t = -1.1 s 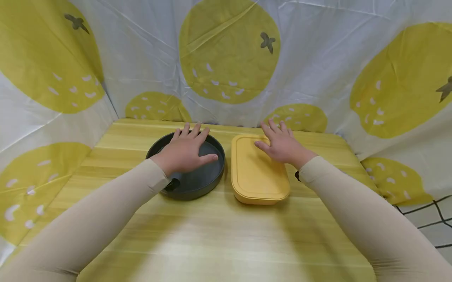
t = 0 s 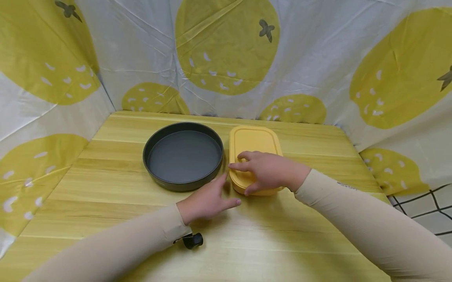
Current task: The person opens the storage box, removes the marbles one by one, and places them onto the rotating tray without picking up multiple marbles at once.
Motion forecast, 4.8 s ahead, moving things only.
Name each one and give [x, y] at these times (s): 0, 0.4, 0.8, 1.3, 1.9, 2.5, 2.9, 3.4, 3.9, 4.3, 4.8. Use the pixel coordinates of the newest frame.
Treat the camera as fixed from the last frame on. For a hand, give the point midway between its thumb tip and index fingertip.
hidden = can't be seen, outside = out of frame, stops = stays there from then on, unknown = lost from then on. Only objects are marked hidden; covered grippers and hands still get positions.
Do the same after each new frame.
yellow storage box lid: [256, 157] [256, 157] [256, 157] [257, 157] [257, 155] [259, 146] [266, 140] [283, 144] [296, 147] [304, 148] [303, 154]
left hand: [239, 185] [243, 181] [243, 177] [243, 177] [244, 176] [242, 170] stops
right hand: [243, 181] [241, 182] [240, 181] [239, 181] [240, 179] [250, 168] [268, 155] [287, 145] [310, 145] [325, 153] [331, 169]

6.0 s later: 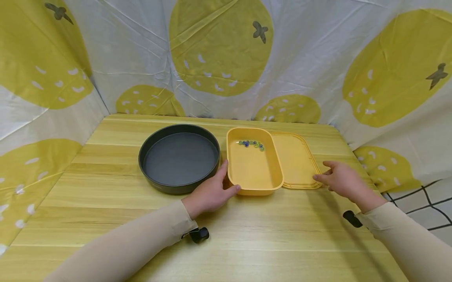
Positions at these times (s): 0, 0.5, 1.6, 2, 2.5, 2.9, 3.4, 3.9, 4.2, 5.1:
green glass marble: [240, 143] [240, 143] [240, 143] [240, 143] [240, 143] [240, 143] [241, 142] [240, 143] [240, 142] [234, 128]
left hand: [238, 172] [204, 152] [154, 149] unknown
right hand: [324, 170] [301, 147] [249, 133] [246, 136] [245, 143] [245, 145] [245, 145] [244, 147] [244, 144] [237, 130]

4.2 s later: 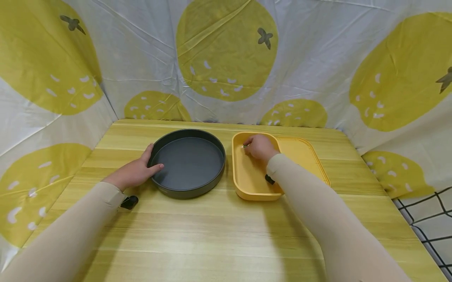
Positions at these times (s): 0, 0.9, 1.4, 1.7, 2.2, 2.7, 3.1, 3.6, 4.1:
green glass marble: [245, 146] [239, 132] [215, 133] [200, 138] [190, 145] [192, 160] stops
right hand: [249, 149] [242, 134] [219, 135] [205, 139] [194, 145] [194, 146] [212, 137] [245, 135] [252, 148]

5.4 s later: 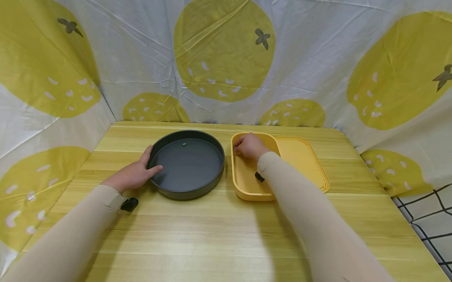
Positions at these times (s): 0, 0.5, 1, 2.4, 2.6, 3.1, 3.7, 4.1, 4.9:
blue glass marble: [237, 146] [234, 135] [223, 132] [188, 140] [187, 141] [180, 141] stops
blue glass marble: hidden hidden hidden hidden hidden hidden [249, 147] [248, 146] [239, 140]
right hand: [239, 150] [238, 137] [225, 133] [192, 143] [190, 145] [205, 136] [249, 143] [252, 149] [244, 143]

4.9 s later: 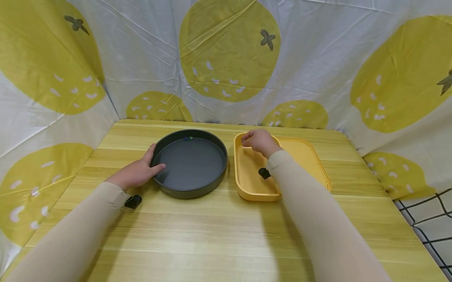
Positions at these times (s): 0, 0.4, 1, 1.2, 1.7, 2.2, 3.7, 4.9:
blue glass marble: [243, 140] [231, 132] [196, 131] [187, 133] [192, 137] [197, 140] stops
dark blue glass marble: [255, 148] [255, 148] [255, 148] [255, 148] [255, 148] hidden [253, 148] [226, 136]
right hand: [247, 143] [234, 134] [199, 134] [190, 136] [185, 139] [228, 127] [258, 150] [230, 137]

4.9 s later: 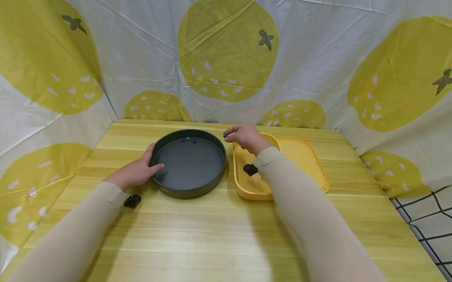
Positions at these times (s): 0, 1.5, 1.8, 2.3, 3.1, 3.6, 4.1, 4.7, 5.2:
dark blue glass marble: [225, 136] [202, 140] stops
right hand: [229, 137] [217, 129] [233, 120] [274, 117] [285, 165] [286, 171] stops

